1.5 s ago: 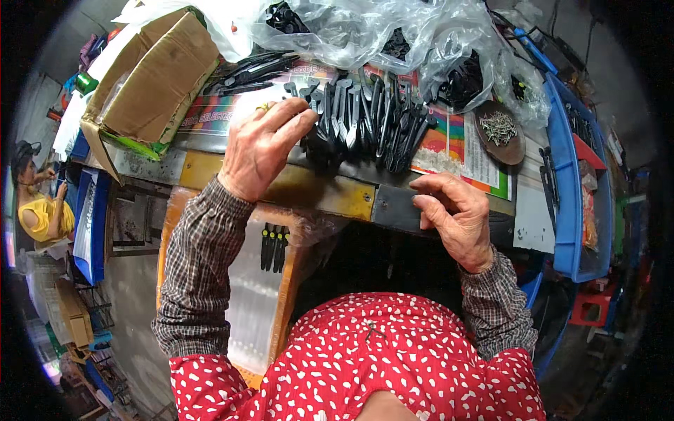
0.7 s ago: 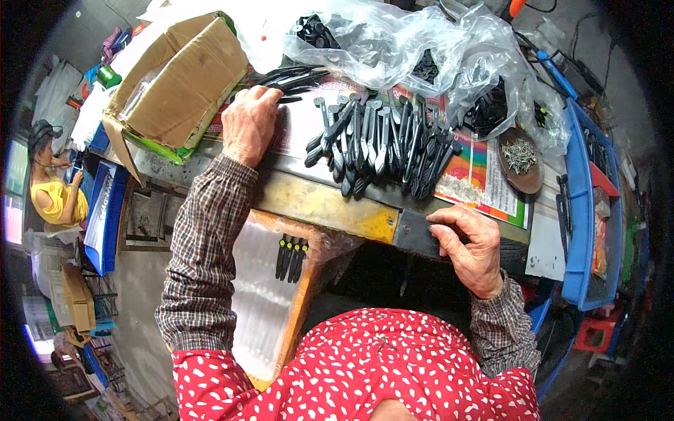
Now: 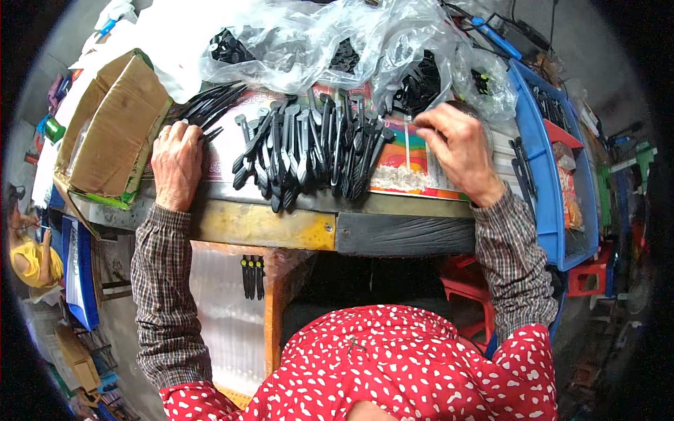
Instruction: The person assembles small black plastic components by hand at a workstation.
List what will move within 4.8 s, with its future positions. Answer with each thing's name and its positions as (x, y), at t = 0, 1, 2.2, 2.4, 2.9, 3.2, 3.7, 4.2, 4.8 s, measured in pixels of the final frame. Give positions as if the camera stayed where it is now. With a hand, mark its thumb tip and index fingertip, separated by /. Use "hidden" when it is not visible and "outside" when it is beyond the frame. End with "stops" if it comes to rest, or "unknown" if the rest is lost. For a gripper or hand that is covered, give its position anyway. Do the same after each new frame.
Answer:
long black plastic clip arm: (209, 137) (252, 167) (349, 263) (348, 263) (351, 258) (352, 258) (351, 261) (345, 264) (340, 265)
short black plastic clip jaw: hidden (401, 110) (373, 246) (372, 246) (377, 233) (374, 237) (374, 239) (370, 249) (364, 246)
left hand: (196, 139)/(195, 133) (244, 187)/(247, 178) (335, 265)/(342, 253) (334, 263)/(343, 251) (332, 264)/(342, 249) (333, 262)/(339, 248) (328, 265)/(340, 249) (328, 272)/(336, 261) (331, 275)/(336, 265)
right hand: (421, 132)/(419, 125) (410, 118)/(400, 102) (379, 251)/(374, 237) (376, 253)/(374, 237) (383, 244)/(382, 228) (382, 246)/(381, 230) (381, 248)/(381, 232) (379, 256)/(376, 238) (372, 253)/(371, 241)

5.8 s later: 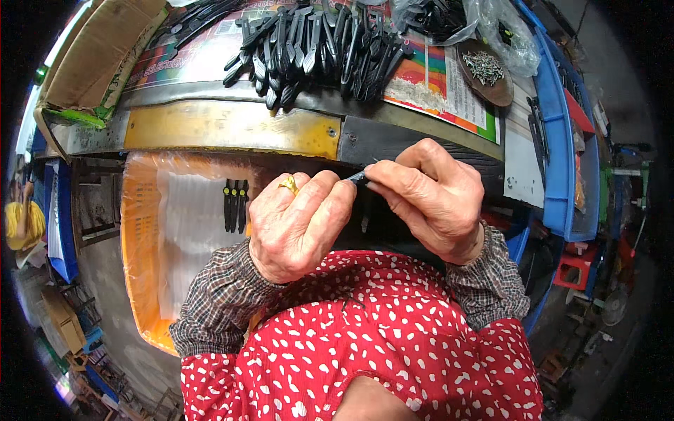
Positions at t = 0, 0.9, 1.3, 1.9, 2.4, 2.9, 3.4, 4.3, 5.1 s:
long black plastic clip arm: (353, 180) (356, 185) (356, 185) (356, 183) (359, 186) (362, 186) (353, 190) (367, 199) (368, 199)
short black plastic clip jaw: (369, 172) hidden hidden hidden hidden (395, 169) (396, 173) (389, 191) (386, 193)
left hand: (332, 194)/(348, 182) (344, 204)/(350, 186) (346, 206)/(352, 188) (343, 204)/(349, 187) (347, 208)/(353, 193) (343, 197)/(352, 187) (343, 202)/(346, 185) (348, 207)/(358, 193) (346, 206)/(358, 194)
right hand: (382, 186)/(371, 165) (386, 186)/(380, 168) (383, 194)/(376, 172) (385, 196)/(380, 172) (386, 185)/(381, 172) (398, 173)/(393, 154) (403, 189)/(399, 164) (396, 196)/(393, 182) (395, 196)/(389, 186)

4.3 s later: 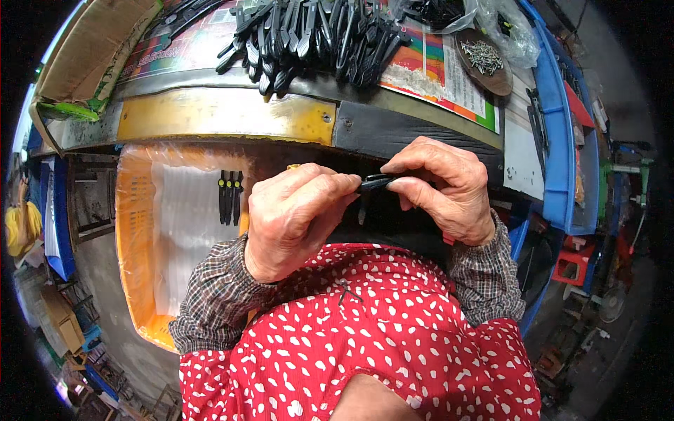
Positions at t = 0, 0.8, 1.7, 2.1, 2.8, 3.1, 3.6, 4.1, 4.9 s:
long black plastic clip arm: (362, 186) (363, 187) (350, 169) (275, 48) hidden hidden hidden hidden hidden
short black plastic clip jaw: (384, 179) (381, 181) (372, 168) (303, 48) hidden hidden hidden hidden hidden
left hand: (343, 196)/(353, 180) (341, 195)/(353, 182) (331, 177)/(334, 166) (260, 55)/(264, 39) (272, 25)/(296, 18) (263, 91)/(275, 74) (297, 171)/(300, 162) (264, 225)/(267, 215) (311, 164)/(314, 148)
right hand: (392, 184)/(389, 170) (391, 185)/(385, 174) (381, 178)/(381, 156) (394, 149)/(388, 134) (392, 143)/(384, 135) (391, 136)/(386, 131) (377, 150)/(373, 140) (467, 152)/(474, 128) (456, 132)/(459, 123)

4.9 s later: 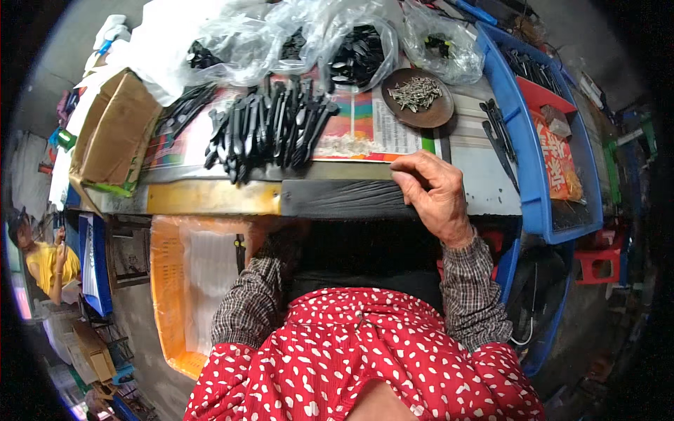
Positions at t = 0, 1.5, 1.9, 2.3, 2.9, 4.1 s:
long black plastic clip arm: hidden (200, 122) (191, 133) (198, 141) (281, 186) (320, 234)
short black plastic clip jaw: hidden hidden (365, 75) (359, 81) (333, 180) (339, 228)
left hand: (305, 220)/(308, 206) (193, 130)/(189, 128) (186, 144)/(183, 141) (194, 156)/(190, 146) (273, 204)/(276, 196) (308, 242)/(312, 232)
right hand: (397, 178)/(398, 169) (392, 107)/(394, 102) (374, 75)/(374, 69) (369, 77)/(369, 68) (338, 188)/(333, 174) (346, 236)/(342, 221)

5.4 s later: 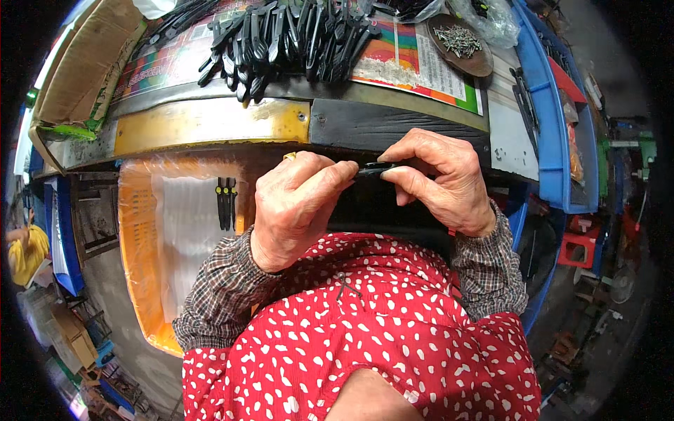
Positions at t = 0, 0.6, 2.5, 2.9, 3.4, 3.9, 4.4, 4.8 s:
long black plastic clip arm: (359, 172) (359, 176) (343, 181) (339, 181) (312, 138) (197, 67) (203, 57) (203, 57)
short black plastic clip jaw: (380, 167) (378, 172) (368, 176) (365, 176) (340, 147) hidden hidden hidden
left hand: (340, 181)/(354, 166) (338, 184)/(350, 169) (335, 188)/(340, 175) (333, 188)/(338, 174) (279, 153)/(293, 122) (182, 69)/(193, 51) (184, 38)/(191, 26) (194, 37)/(195, 27)
right hand: (388, 172)/(386, 163) (387, 178)/(386, 171) (377, 181)/(372, 171) (367, 181)/(366, 169) (358, 163)/(361, 130) (373, 138)/(374, 122) (372, 138)/(371, 127) (414, 47)/(413, 43)

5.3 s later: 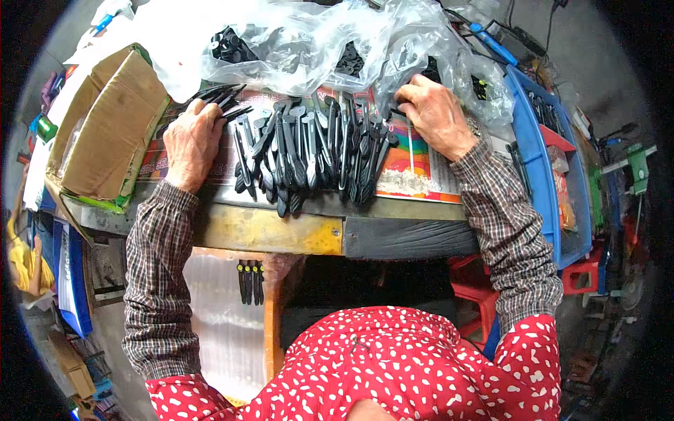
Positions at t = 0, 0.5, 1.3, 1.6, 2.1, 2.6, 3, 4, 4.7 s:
long black plastic clip arm: (232, 114) (231, 119) (339, 225) (372, 249) (376, 265) (374, 270) (367, 262) (378, 267) (365, 278)
short black plastic clip jaw: (398, 111) (395, 106) (434, 191) (426, 244) (394, 259) (392, 261) (383, 258) (402, 247) (382, 271)
left hand: (221, 121)/(216, 119) (221, 132)/(218, 129) (327, 246)/(327, 235) (353, 263)/(356, 254) (362, 274)/(370, 264) (357, 276)/(367, 266) (350, 274)/(361, 263) (367, 277)/(362, 270) (347, 284)/(359, 274)
right hand: (402, 107)/(401, 100) (402, 107)/(400, 100) (432, 195)/(427, 176) (428, 249)/(429, 229) (402, 264)/(401, 242) (400, 265)/(398, 247) (394, 258)/(390, 243) (404, 252)/(400, 241) (386, 276)/(380, 264)

